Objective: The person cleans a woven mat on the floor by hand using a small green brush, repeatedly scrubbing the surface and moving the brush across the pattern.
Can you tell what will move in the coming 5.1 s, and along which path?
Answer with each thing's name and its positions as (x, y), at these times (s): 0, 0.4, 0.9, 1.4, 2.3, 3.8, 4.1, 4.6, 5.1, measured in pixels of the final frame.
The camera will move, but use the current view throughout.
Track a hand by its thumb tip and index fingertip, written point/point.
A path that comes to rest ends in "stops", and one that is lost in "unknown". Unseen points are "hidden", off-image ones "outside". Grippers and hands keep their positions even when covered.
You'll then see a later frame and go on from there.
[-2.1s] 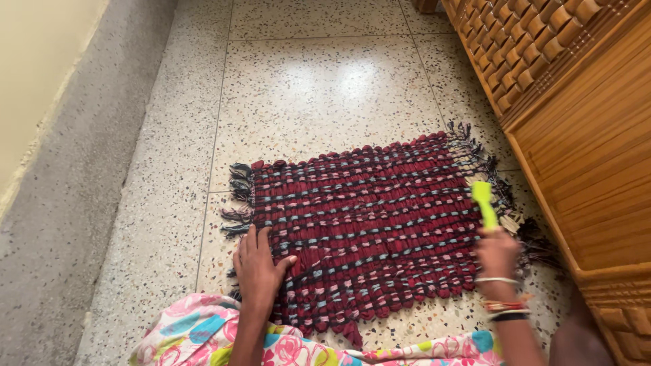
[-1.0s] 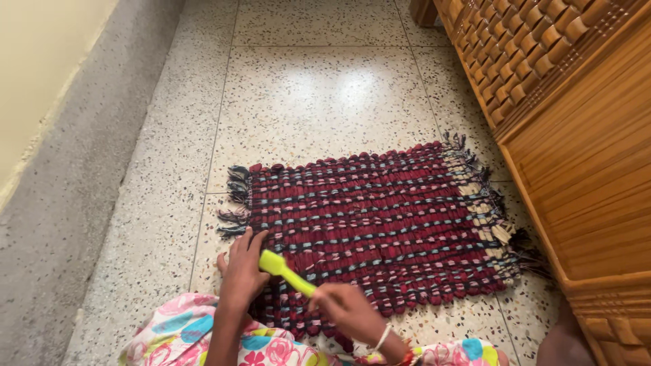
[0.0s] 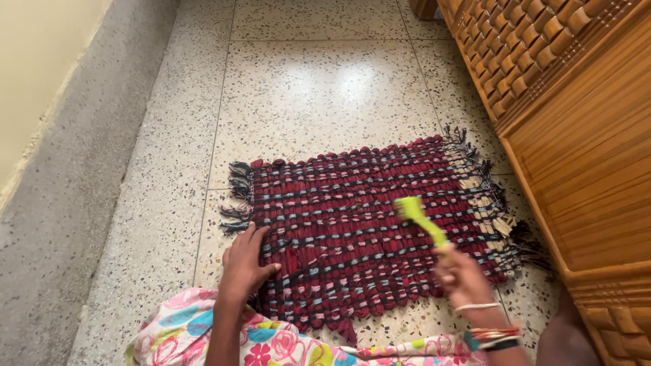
small green brush: (427, 225) (389, 239) (425, 231) (329, 271) (344, 263) (366, 251) (422, 227) (313, 291) (440, 266)
right hand: (441, 250)/(433, 249) (396, 274)/(388, 273) (443, 252)/(434, 260) (346, 301)/(344, 314) (364, 289)/(359, 303) (374, 284)/(370, 294) (427, 258)/(419, 260) (344, 310)/(344, 327) (442, 295)/(430, 299)

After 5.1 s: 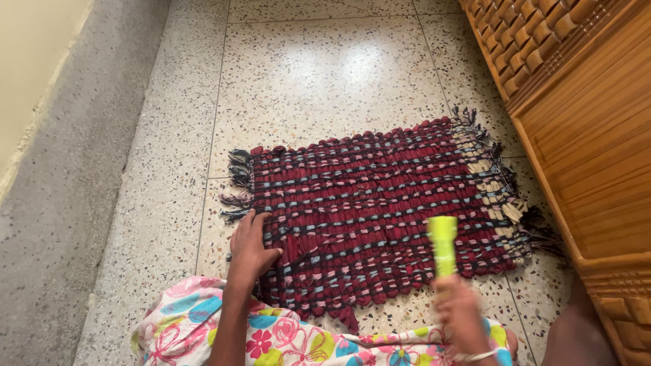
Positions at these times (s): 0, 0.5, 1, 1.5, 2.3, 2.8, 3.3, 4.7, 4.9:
small green brush: (445, 252) (471, 231) (315, 317) (406, 250) (405, 251) (498, 237) (399, 273) (420, 271) (471, 266)
left hand: (279, 252)/(266, 214) (276, 252)/(265, 213) (282, 248)/(264, 211) (283, 248)/(264, 212) (286, 248)/(266, 212) (281, 251)/(264, 215) (276, 252)/(265, 215) (280, 250)/(267, 213) (287, 237)/(273, 203)
right hand: (445, 281)/(434, 285) (480, 258)/(469, 263) (347, 342)/(354, 351) (410, 279)/(401, 290) (410, 282)/(399, 286) (510, 260)/(496, 257) (427, 293)/(423, 309) (443, 297)/(433, 292) (502, 295)/(498, 282)

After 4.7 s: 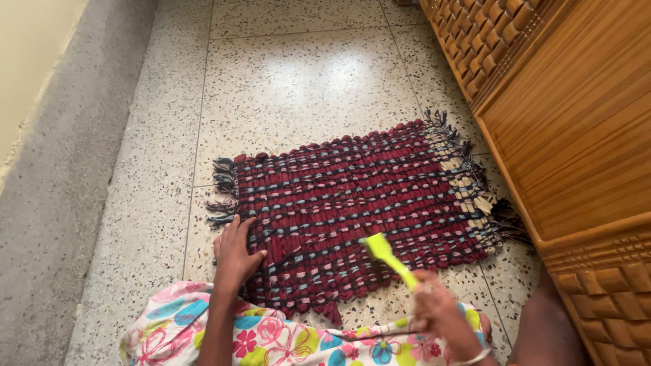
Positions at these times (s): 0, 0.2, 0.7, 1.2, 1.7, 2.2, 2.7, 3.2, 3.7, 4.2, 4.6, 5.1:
small green brush: (397, 265) (443, 258) (376, 280) (341, 303) (426, 268) (460, 240) (314, 298) (395, 235) (470, 223) (338, 255) (274, 236) (319, 233)
left hand: (265, 253)/(250, 218) (270, 240)/(255, 208) (244, 220)/(241, 212) (218, 227)/(227, 228) (231, 227)/(239, 226) (235, 225)/(242, 225) (244, 228)/(246, 224) (254, 225)/(258, 221) (269, 227)/(275, 223) (347, 261)/(356, 271) (262, 228)/(280, 236) (314, 242)/(326, 255)
right hand: (418, 288)/(409, 285) (471, 283)/(468, 271) (417, 291)/(405, 295) (364, 337)/(358, 340) (421, 297)/(415, 295) (480, 264)/(462, 267) (341, 309)/(337, 325) (392, 261)/(384, 261) (476, 242)/(463, 246) (354, 290)/(343, 295) (377, 279)/(369, 285) (374, 276)/(370, 283)

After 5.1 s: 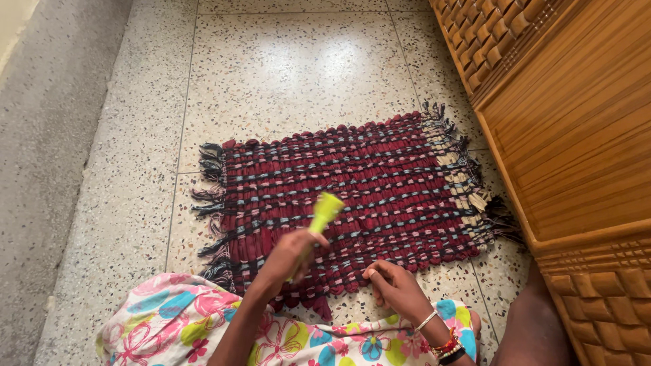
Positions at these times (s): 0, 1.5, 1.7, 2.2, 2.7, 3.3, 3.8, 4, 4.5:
small green brush: (316, 227) (331, 239) (225, 197) (306, 219) (328, 248) (321, 249) (266, 206) (325, 242) (261, 205)
left hand: (311, 236)/(322, 249) (316, 244)/(321, 255) (227, 209)/(238, 214) (298, 230)/(307, 236) (306, 251)/(310, 262) (306, 256)/(300, 273) (262, 221)/(271, 228) (310, 245)/(308, 264) (265, 213)/(279, 215)

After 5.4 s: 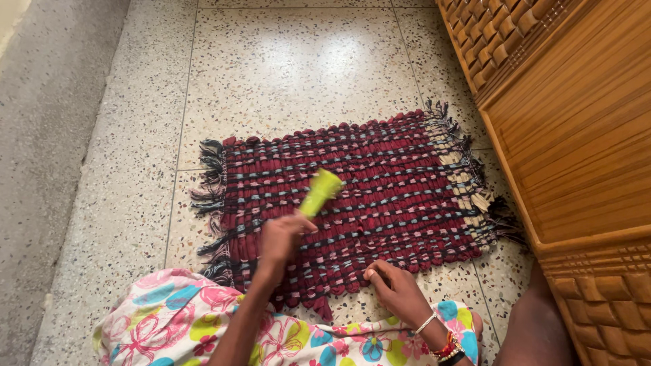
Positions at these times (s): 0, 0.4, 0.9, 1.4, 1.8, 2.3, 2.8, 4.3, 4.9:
small green brush: (310, 204) (233, 185) (327, 225) (311, 207) (258, 187) (341, 239) (258, 198) (315, 220) (345, 228)
left hand: (301, 222)/(312, 229) (237, 201)/(244, 205) (316, 236)/(321, 245) (306, 224)/(320, 231) (249, 202)/(259, 205) (329, 250)/(336, 263) (258, 217)/(270, 219) (316, 242)/(328, 248) (336, 243)/(339, 250)
right hand: (369, 272)/(368, 278) (368, 272)/(366, 278) (366, 273)/(366, 281) (367, 271)/(366, 279) (368, 272)/(367, 280) (367, 272)/(365, 279) (367, 272)/(366, 279) (365, 271)/(363, 277) (376, 255)/(366, 265)

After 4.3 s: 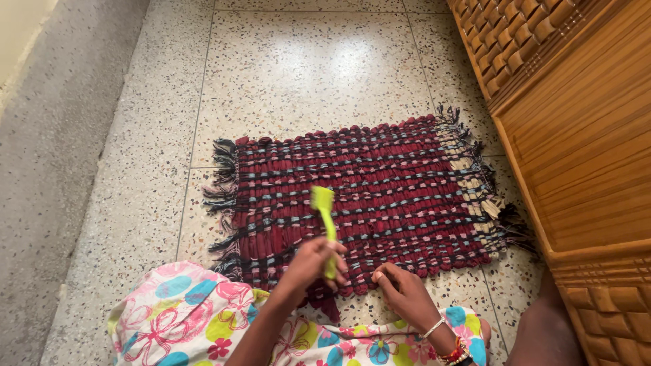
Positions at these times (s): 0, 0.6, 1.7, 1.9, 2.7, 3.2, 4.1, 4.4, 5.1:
small green brush: (328, 223) (357, 231) (407, 217) (349, 244) (376, 213) (358, 212) (462, 182) (332, 191) (354, 172)
left hand: (328, 244)/(339, 251) (348, 246)/(350, 253) (331, 246)/(325, 246) (331, 246)/(325, 246) (332, 251)/(326, 248) (342, 265)/(337, 259) (348, 263)/(336, 265) (356, 285)/(342, 289) (359, 285)/(345, 288)
right hand: (376, 275)/(374, 281) (388, 259)/(377, 269) (409, 251)/(404, 263) (373, 279)/(374, 295) (401, 244)/(400, 252) (368, 249)/(371, 259) (446, 206)/(446, 208) (346, 225)/(345, 235) (371, 202)/(373, 209)

